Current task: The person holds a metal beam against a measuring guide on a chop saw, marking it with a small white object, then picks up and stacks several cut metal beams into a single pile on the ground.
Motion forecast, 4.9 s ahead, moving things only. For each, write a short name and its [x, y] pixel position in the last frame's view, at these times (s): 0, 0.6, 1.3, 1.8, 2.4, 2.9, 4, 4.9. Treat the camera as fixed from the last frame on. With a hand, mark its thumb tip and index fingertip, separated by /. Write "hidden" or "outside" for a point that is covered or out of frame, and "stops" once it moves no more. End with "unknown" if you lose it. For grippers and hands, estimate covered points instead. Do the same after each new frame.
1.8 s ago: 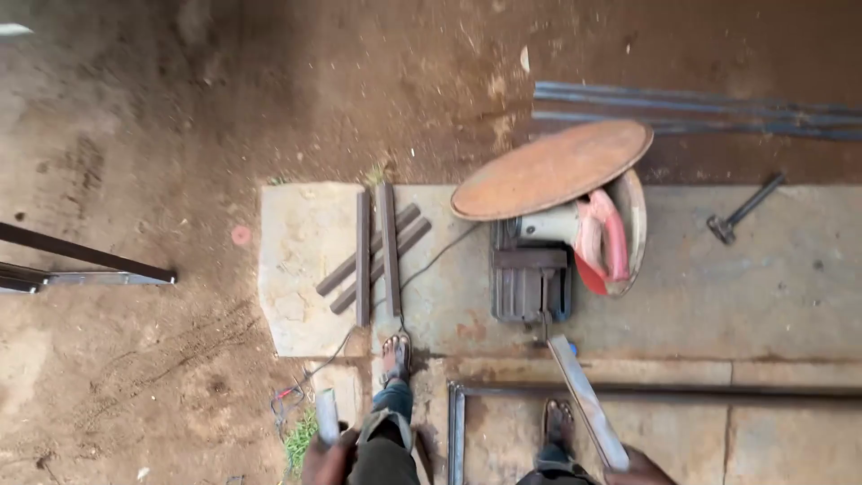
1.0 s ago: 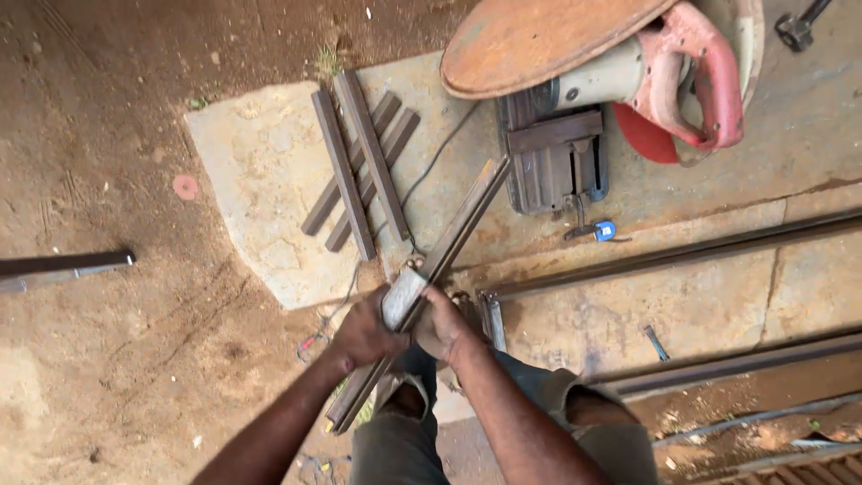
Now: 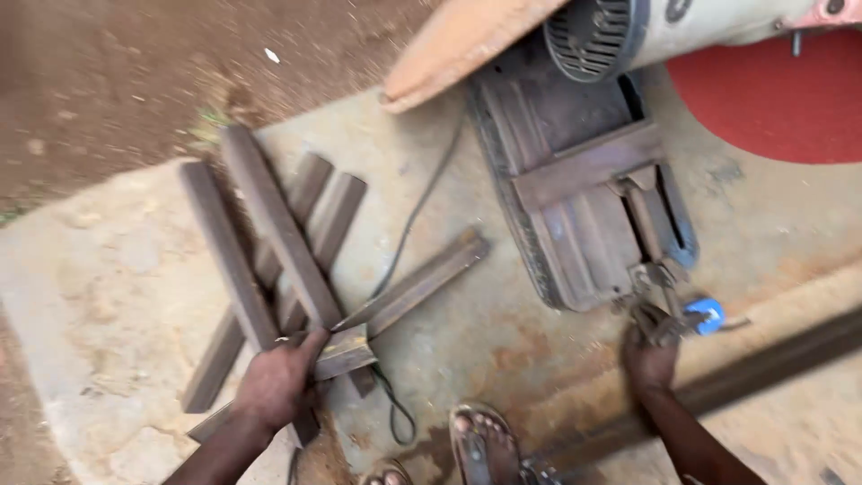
short angle iron offcut: [337, 354] [360, 325] [353, 325] [354, 322] [488, 321] [566, 283] [589, 266] [589, 266]
long grey angle iron: [343, 337] [356, 326] [359, 319] [373, 319] [357, 329] [380, 324] [458, 324] [461, 328]
long angle iron with yellow stain: [341, 331] [339, 344] [348, 326] [366, 322] [355, 333] [380, 315] [381, 299] [381, 299]
small white chalk piece: hidden hidden [508, 322] [465, 302] hidden hidden [626, 288] [614, 284]
left hand: [318, 390]/[321, 337] [341, 354]/[351, 306] [335, 343]/[343, 312] [345, 350]/[342, 307] [401, 322]/[375, 296] [403, 319]/[387, 283] [484, 338]/[476, 310] [489, 341]/[481, 312]
right hand: [633, 324]/[633, 310] [622, 414]/[613, 405] [499, 333]/[497, 333] [456, 310]/[454, 303] [495, 342]/[491, 339] [586, 304]/[595, 297] [633, 289]/[635, 277] [617, 286]/[615, 280]

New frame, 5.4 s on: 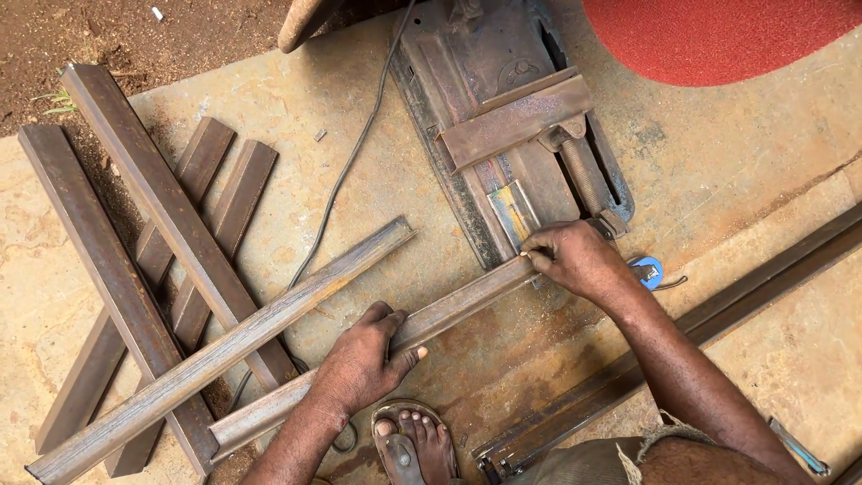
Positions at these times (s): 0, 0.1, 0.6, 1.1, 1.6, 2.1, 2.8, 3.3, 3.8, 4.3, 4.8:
long grey angle iron: [376, 350] [376, 352] [374, 349] [374, 352] [372, 348] [372, 330] [321, 315] [355, 324] [368, 323] stops
small white chalk piece: [525, 253] [525, 257] [523, 255] [526, 253] [522, 254] [587, 210] [606, 198] [571, 248] [542, 263] [525, 261] [536, 254]
left hand: [420, 355]/[404, 314] [419, 356]/[404, 316] [420, 355]/[401, 315] [420, 356]/[401, 319] [420, 354]/[400, 317] [406, 351]/[381, 294] [319, 293]/[326, 279] [352, 309]/[360, 300] [357, 312]/[368, 302] stops
right hand: [530, 263]/[526, 250] [529, 264]/[526, 251] [530, 267]/[527, 257] [531, 257]/[529, 249] [526, 265]/[524, 254] [595, 220]/[592, 209] [613, 210]/[604, 194] [576, 255]/[569, 241] [549, 271]/[546, 257] [526, 264]/[528, 258] [514, 269]/[522, 260]

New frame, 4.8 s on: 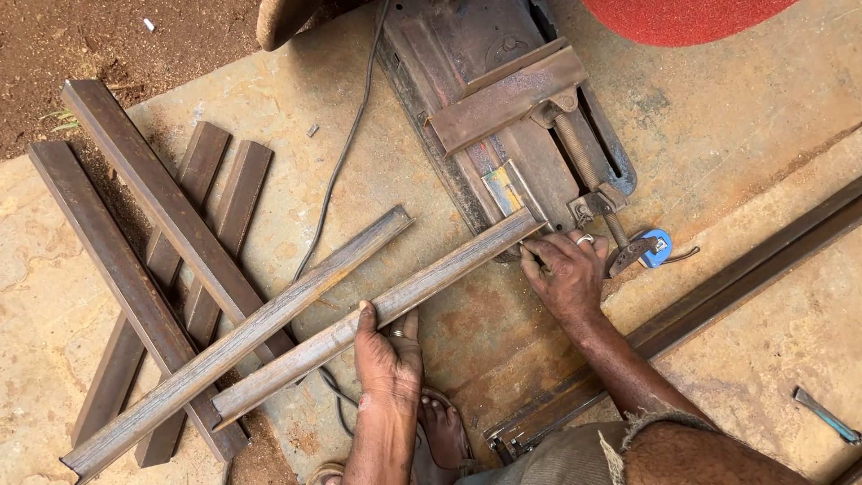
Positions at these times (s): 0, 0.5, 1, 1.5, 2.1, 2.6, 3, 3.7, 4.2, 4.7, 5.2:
long grey angle iron: [376, 313] [375, 312] [371, 316] [358, 322] [349, 319] [353, 326] [354, 327] [377, 314] [354, 334] [425, 271] [452, 271]
small white chalk piece: [543, 239] [554, 231] [566, 221] [554, 234] [527, 237] [522, 234] [531, 231] [546, 225] [570, 208] [485, 270] [489, 259]
left hand: [364, 305]/[377, 296] [364, 304]/[378, 296] [365, 302]/[377, 298] [354, 300]/[362, 301] [361, 298]/[357, 300] [360, 299]/[363, 306] [360, 304]/[359, 309] [376, 309]/[374, 304] [357, 316]/[361, 309] [454, 240]/[443, 239] [260, 314]/[256, 295]
right hand: [522, 255]/[529, 246] [521, 251]/[528, 244] [571, 227]/[574, 227] [566, 241]/[564, 229] [536, 246]/[534, 237] [528, 243]/[526, 236] [539, 261]/[543, 262] [555, 236]/[552, 222] [575, 223]/[572, 204] [492, 271]/[484, 270] [495, 258]/[496, 254]

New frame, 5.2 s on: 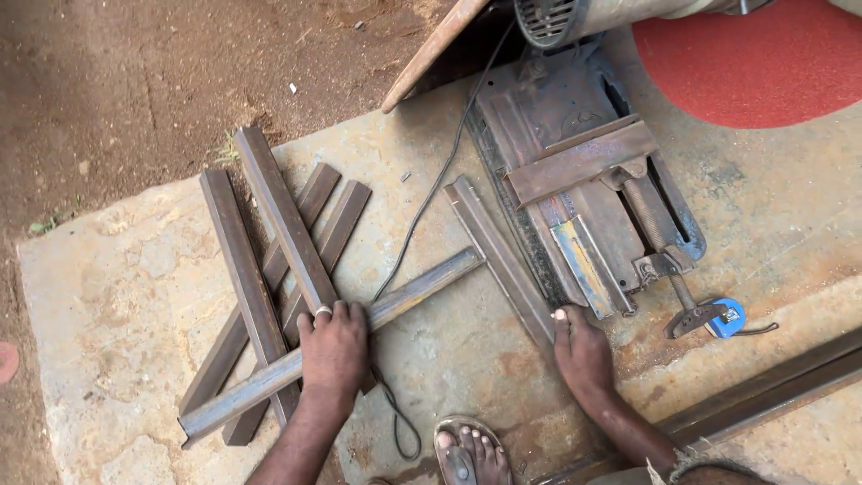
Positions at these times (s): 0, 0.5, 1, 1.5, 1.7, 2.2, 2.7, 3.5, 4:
long angle iron with yellow stain: [334, 344] [414, 359] [445, 339] [440, 340] [438, 341] [438, 340] [437, 332] [432, 322] [434, 318]
small white chalk piece: [555, 315] [648, 282] [629, 263] [584, 279] [579, 278] [578, 281] [660, 233] [655, 268] [608, 286]
left hand: [352, 333]/[351, 317] [445, 358]/[438, 313] [474, 354]/[463, 314] [477, 357]/[464, 318] [476, 357]/[463, 318] [479, 356]/[464, 316] [465, 342]/[449, 306] [411, 317]/[419, 311] [425, 310]/[431, 310]
right hand: [562, 314]/[562, 311] [650, 276]/[649, 270] [634, 271]/[631, 259] [590, 285]/[588, 274] [583, 284]/[582, 274] [583, 290]/[581, 283] [666, 240]/[665, 228] [665, 271]/[662, 263] [620, 297]/[612, 281]

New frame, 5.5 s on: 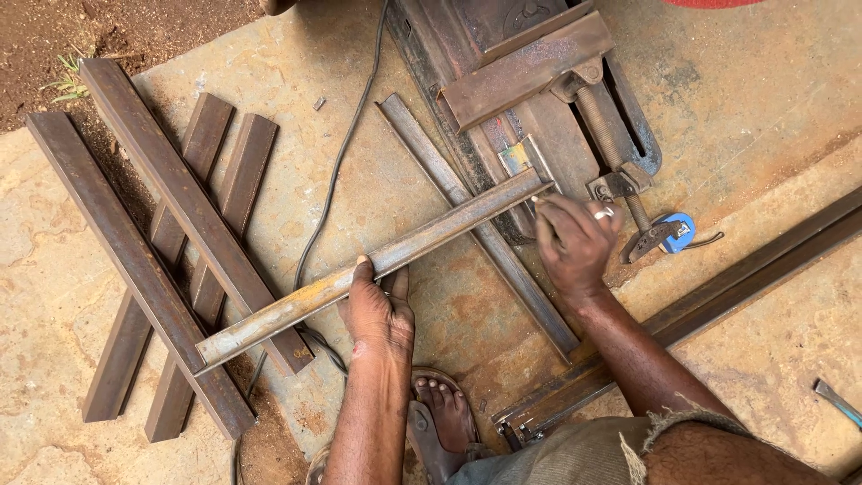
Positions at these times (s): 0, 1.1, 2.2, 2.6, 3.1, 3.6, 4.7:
long angle iron with yellow stain: [370, 268] [360, 274] [477, 228] [483, 243] [473, 251] [450, 263] [450, 263]
rusty brown angle iron: [195, 216] [195, 216] [195, 216] [195, 216] [195, 216] [195, 216] [176, 251]
small white chalk piece: [535, 199] [523, 184] [505, 272] [508, 284] [508, 292] [486, 288] [484, 277]
left hand: [364, 264]/[360, 267] [352, 252]/[346, 284] [468, 197]/[444, 191] [462, 211]/[458, 230] [452, 212]/[444, 229] [427, 231]/[410, 241] [225, 285]/[174, 287]
right hand: [540, 207]/[545, 207] [529, 194]/[528, 186] [514, 271]/[506, 264] [518, 286]/[510, 277] [516, 292]/[513, 284] [492, 286]/[490, 276] [497, 273]/[485, 273]

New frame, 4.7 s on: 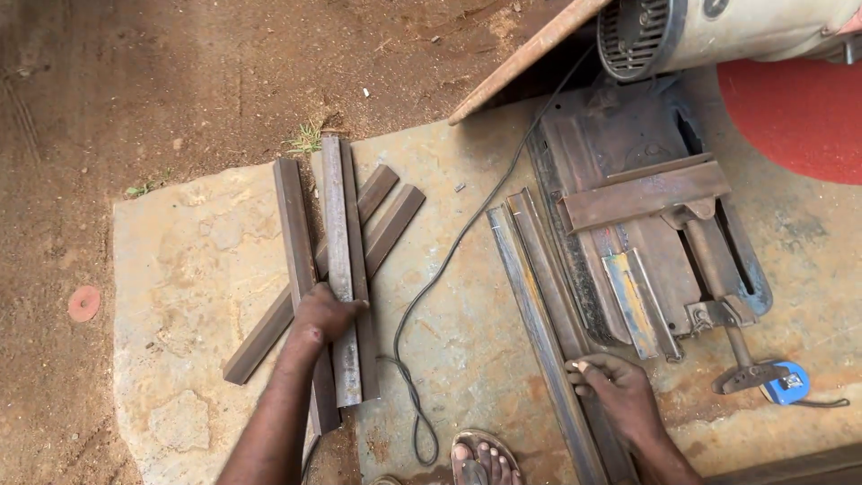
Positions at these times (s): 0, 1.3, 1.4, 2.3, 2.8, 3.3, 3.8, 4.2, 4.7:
long grey angle iron: [572, 337] [565, 334] [572, 334] outside outside outside stops
long angle iron with yellow stain: [544, 346] [552, 335] [557, 335] outside outside outside stops
rusty brown angle iron: [339, 269] [350, 260] [350, 260] [327, 272] [331, 288] [412, 307] [498, 337] [523, 341] [511, 337]
small white chalk piece: [572, 365] hidden hidden hidden hidden outside [724, 355] [713, 303] [692, 285]
left hand: [363, 304]/[328, 295] [573, 326]/[561, 341] [582, 334]/[565, 340] [363, 285]/[321, 271] [350, 309]/[351, 318] [321, 381]/[314, 368] [423, 410]/[406, 385] [431, 388]/[456, 338] [439, 382]/[466, 330]
right hand: [586, 364]/[574, 362] [576, 387]/[591, 377] [582, 384]/[596, 380] outside outside outside [726, 365]/[712, 347] [712, 306]/[706, 299] [692, 288]/[688, 281]

